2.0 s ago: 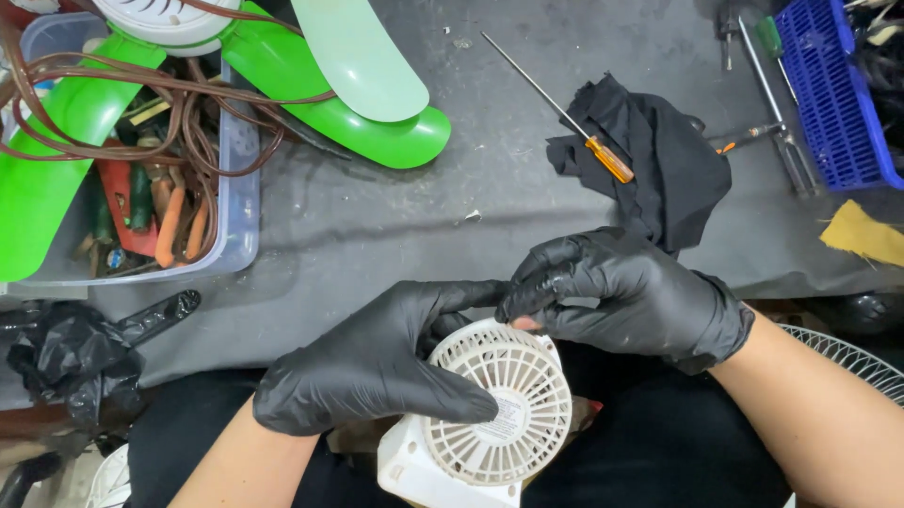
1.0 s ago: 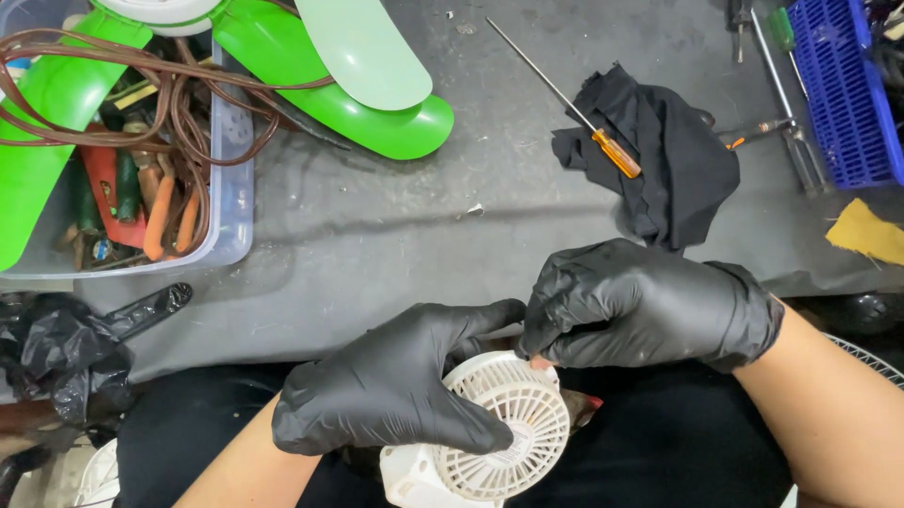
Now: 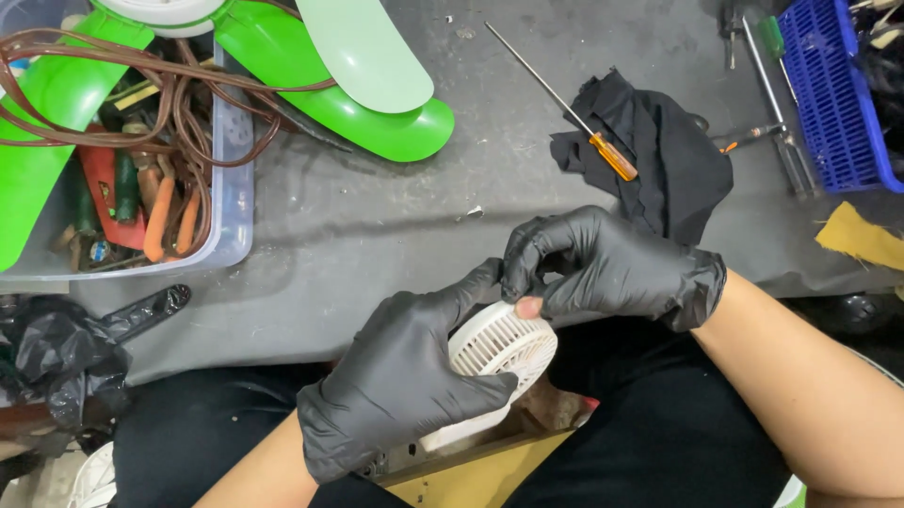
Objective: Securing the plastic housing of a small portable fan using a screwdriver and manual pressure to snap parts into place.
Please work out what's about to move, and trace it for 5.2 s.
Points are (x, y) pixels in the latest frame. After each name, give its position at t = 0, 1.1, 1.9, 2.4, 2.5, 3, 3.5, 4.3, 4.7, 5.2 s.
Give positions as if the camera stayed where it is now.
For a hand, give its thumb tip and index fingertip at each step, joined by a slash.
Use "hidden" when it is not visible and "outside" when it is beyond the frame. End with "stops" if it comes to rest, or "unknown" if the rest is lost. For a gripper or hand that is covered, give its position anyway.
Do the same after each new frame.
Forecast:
small white portable fan: (492, 367) (518, 371) (503, 336) (445, 243) (439, 238) (439, 229) stops
long orange-handled screwdriver: (565, 106) (565, 106) (565, 106) (565, 100) (562, 95) (546, 122) (642, 130) (634, 146) stops
left hand: (516, 375)/(519, 261) (535, 379)/(515, 297) (515, 338)/(488, 265) (447, 245)/(420, 174) (442, 239)/(415, 171) (446, 227)/(395, 163) (442, 229)/(407, 161) stops
right hand: (520, 313)/(516, 300) (542, 300)/(549, 282) (556, 195)/(534, 187) (594, 147)/(603, 141) (619, 132)/(619, 127) (577, 178)/(595, 125) (810, 111)/(793, 106) (800, 114)/(783, 113) stops

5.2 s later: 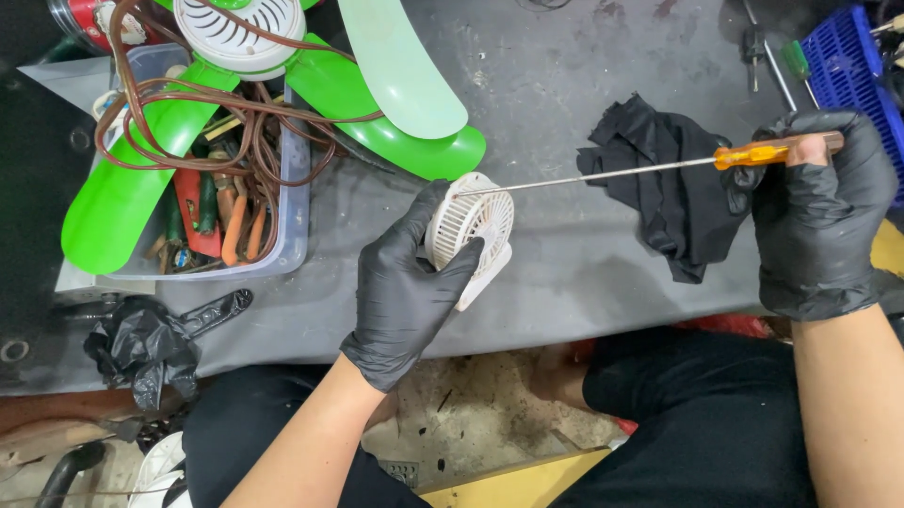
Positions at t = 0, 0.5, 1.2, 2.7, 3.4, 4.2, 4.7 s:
small white portable fan: (473, 237) (474, 237) (476, 241) (492, 254) (476, 245) (482, 246) (489, 254)
left hand: (472, 239)/(444, 183) (472, 240)/(445, 183) (470, 241)/(446, 184) (484, 246)/(467, 186) (472, 242)/(454, 181) (478, 244)/(456, 183) (481, 248)/(468, 188)
right hand: (802, 138)/(789, 136) (801, 138)/(789, 137) (796, 138)/(784, 138) (808, 138)/(796, 139) (815, 148)/(812, 142) (821, 148)/(815, 142) (830, 143)/(822, 135)

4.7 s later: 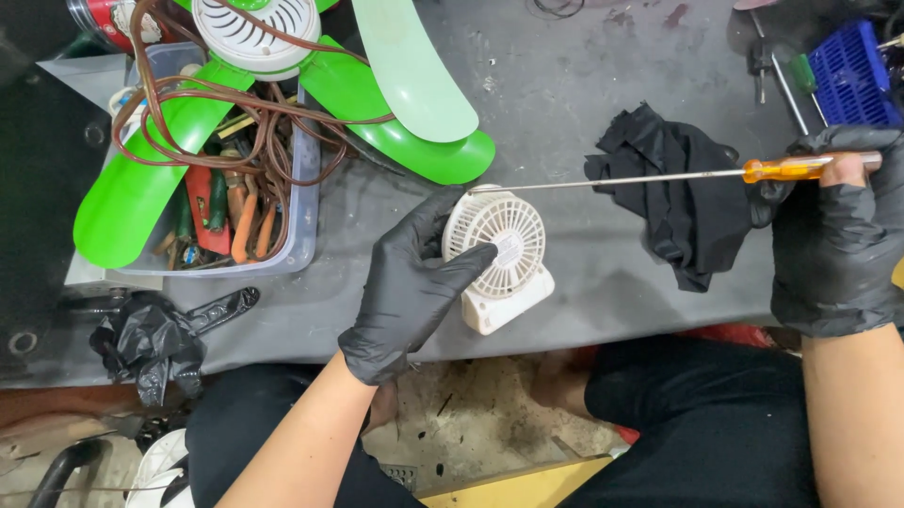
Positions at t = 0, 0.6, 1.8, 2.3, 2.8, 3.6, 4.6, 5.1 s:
small white portable fan: (499, 257) (488, 251) (488, 251) (488, 251) (487, 259) (533, 297) (530, 308) (537, 311)
long orange-handled screwdriver: (675, 176) (650, 174) (565, 178) stops
left hand: (491, 250)/(479, 191) (460, 217)/(457, 186) (506, 262)/(471, 182) (488, 260)/(474, 197) (493, 262)/(452, 235) (543, 311)/(528, 230) (540, 326)/(525, 249) (545, 325)/(532, 240)
right hand: (839, 154)/(831, 146) (800, 144)/(788, 155) (529, 261)/(530, 242) (503, 252)/(500, 246) (530, 209)/(534, 204) (558, 245)/(557, 228) (565, 265)/(556, 257) (558, 249)/(554, 243)

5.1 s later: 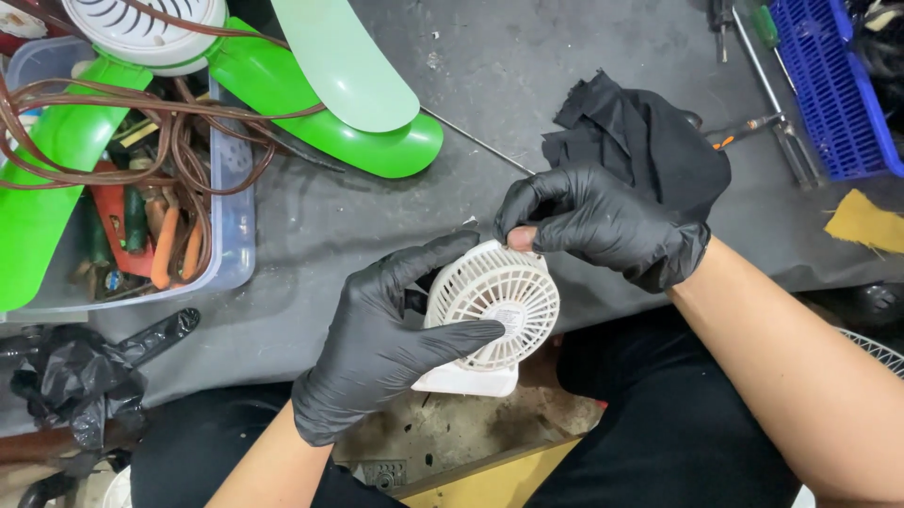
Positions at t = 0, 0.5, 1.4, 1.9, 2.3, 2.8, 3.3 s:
small white portable fan: (490, 317) (488, 315) (488, 333) (487, 333) (487, 332) (441, 289) (398, 268)
left hand: (498, 334)/(479, 239) (495, 328)/(476, 236) (500, 337)/(489, 247) (498, 339)/(487, 243) (498, 339)/(487, 245) (446, 289)/(423, 218) (410, 264)/(373, 193)
right hand: (513, 242)/(508, 236) (507, 237)/(502, 228) (505, 258)/(498, 250) (505, 253)/(502, 252) (505, 242)/(502, 249) (562, 193)/(559, 157) (582, 186)/(592, 170)

